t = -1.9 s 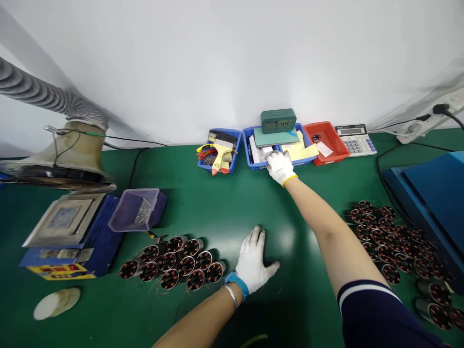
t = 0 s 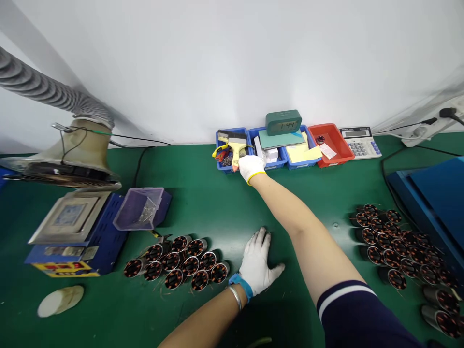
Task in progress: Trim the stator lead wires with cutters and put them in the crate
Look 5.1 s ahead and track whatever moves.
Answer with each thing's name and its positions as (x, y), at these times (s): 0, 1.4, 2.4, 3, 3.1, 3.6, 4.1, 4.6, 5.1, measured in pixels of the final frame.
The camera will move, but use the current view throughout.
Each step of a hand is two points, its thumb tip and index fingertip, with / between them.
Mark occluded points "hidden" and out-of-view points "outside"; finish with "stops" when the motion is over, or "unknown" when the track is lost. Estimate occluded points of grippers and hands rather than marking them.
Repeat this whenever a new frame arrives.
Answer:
green-handled wire cutters: (259, 342) (259, 342) (259, 342) (259, 342) (259, 342) (259, 342) outside outside outside
left hand: (279, 264)/(271, 234) (277, 262)/(270, 235) (277, 261)/(270, 235) (281, 259)/(270, 232) (281, 256)/(269, 230) outside/(147, 326) outside/(119, 334) outside/(149, 315) (188, 343)/(179, 299)

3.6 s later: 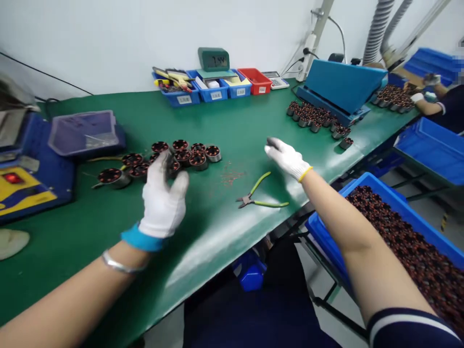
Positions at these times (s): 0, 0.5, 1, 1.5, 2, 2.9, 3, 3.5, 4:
green-handled wire cutters: (254, 197) (272, 178) (311, 166) stops
left hand: (182, 176)/(165, 154) (162, 227)/(130, 203) (189, 224)/(156, 206) (210, 206)/(183, 186) (210, 206)/(184, 185) (212, 205)/(191, 184) (216, 207)/(193, 185) (173, 204)/(152, 190) (191, 230)/(161, 216)
right hand: (263, 150)/(264, 140) (272, 189)/(273, 178) (275, 164)/(285, 149) (248, 169)/(247, 148) (202, 126)/(203, 114) (231, 171)/(224, 163) (241, 171)/(240, 158) (246, 208)/(255, 176) (239, 193)/(255, 170)

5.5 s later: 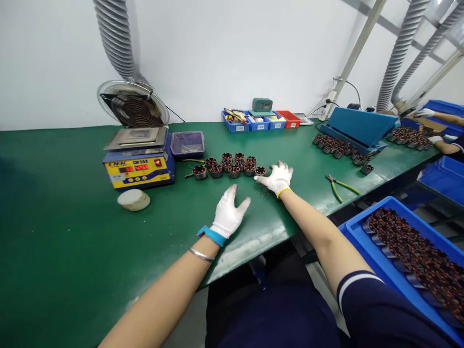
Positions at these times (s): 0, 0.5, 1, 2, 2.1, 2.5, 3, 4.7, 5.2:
copper-wound stator: (261, 173) (244, 219) (240, 220) (242, 221) (243, 223) (246, 225) (245, 225) (259, 244) (255, 240)
left hand: (248, 197)/(237, 185) (244, 231)/(231, 187) (248, 219)/(231, 190) (250, 219)/(249, 207) (249, 219)/(251, 210) (249, 220)/(251, 219) (248, 221)/(250, 217) (252, 231)/(255, 223) (264, 238)/(261, 215)
right hand: (257, 176)/(271, 168) (246, 234)/(242, 207) (248, 205)/(251, 211) (253, 219)/(252, 222) (255, 217)/(255, 222) (267, 217)/(262, 220) (247, 220)/(252, 221) (277, 230)/(277, 236) (281, 225)/(271, 227)

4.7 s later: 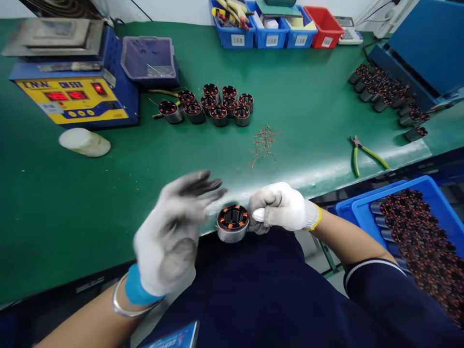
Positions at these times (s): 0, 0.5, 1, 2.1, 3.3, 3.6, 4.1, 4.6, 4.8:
green-handled wire cutters: (361, 152) (361, 152) (361, 152) (361, 152) (278, 176) (249, 185) (249, 181) stops
copper-wound stator: (233, 221) (233, 211) (228, 205) (223, 193) (214, 178) stops
left hand: (192, 232)/(211, 211) (240, 216)/(239, 188) (242, 219)/(236, 190) (232, 197)/(231, 182) (224, 174)/(225, 179) (224, 174)/(226, 175) stops
right hand: (252, 217)/(253, 220) (259, 211)/(252, 204) (248, 202)/(246, 195) (277, 167)/(276, 165) unknown

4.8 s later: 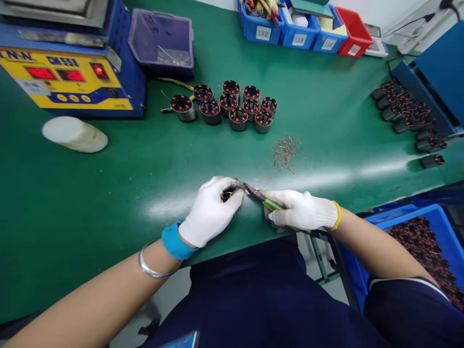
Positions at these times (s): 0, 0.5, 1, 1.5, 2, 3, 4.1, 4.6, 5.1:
green-handled wire cutters: (267, 202) (323, 177) (341, 185) stops
copper-wound stator: (228, 194) (234, 196) (231, 195) (228, 193) (231, 198) (230, 202) (244, 214) (245, 222) (244, 229)
left hand: (241, 191)/(243, 189) (239, 206)/(222, 162) (238, 201)/(237, 181) (238, 197)/(231, 179) (240, 201)/(236, 183) (244, 206)/(234, 190) (226, 183)/(224, 179) (249, 207)/(246, 193) (251, 209)/(247, 199)
right hand: (271, 220)/(250, 198) (315, 186)/(323, 166) (254, 198)/(253, 167) (242, 196)/(243, 163) (271, 186)/(266, 152) (254, 206)/(245, 191) (244, 227)/(233, 197) (248, 235)/(232, 211) (248, 236)/(231, 215)

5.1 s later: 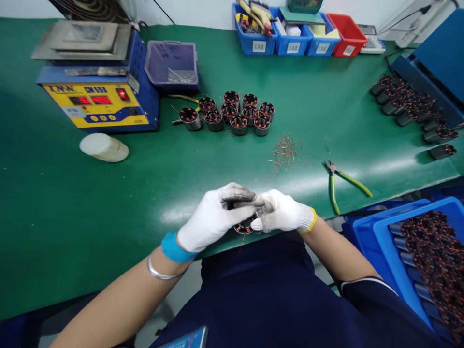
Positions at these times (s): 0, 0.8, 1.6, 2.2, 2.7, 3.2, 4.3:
green-handled wire cutters: (338, 178) (338, 178) (333, 178) (318, 176) (278, 188) (272, 189) (260, 186)
copper-wound stator: (245, 222) (246, 210) (248, 213) stops
left hand: (250, 203)/(247, 195) (247, 206)/(244, 196) (259, 195)/(252, 177) (258, 195)/(253, 176) (258, 194)/(253, 176) (257, 194)/(253, 176) (249, 196)/(248, 173)
right hand: (249, 229)/(234, 212) (262, 211)/(273, 172) (338, 191)/(343, 178) (322, 181)/(311, 165) (299, 186)/(290, 177) (293, 184)/(285, 178) (284, 173)/(281, 176)

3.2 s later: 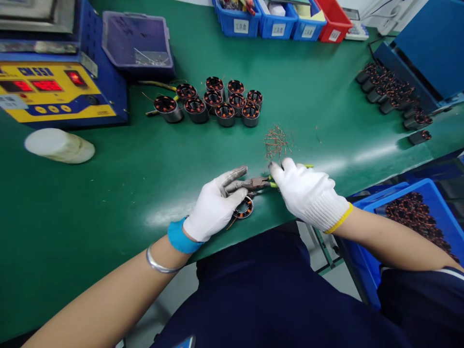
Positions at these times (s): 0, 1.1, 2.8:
green-handled wire cutters: (267, 183) (254, 180) (314, 180)
copper-wound stator: (243, 208) (244, 206) (407, 110)
right hand: (289, 176)/(279, 170) (279, 165)/(275, 168) (324, 182)/(331, 157)

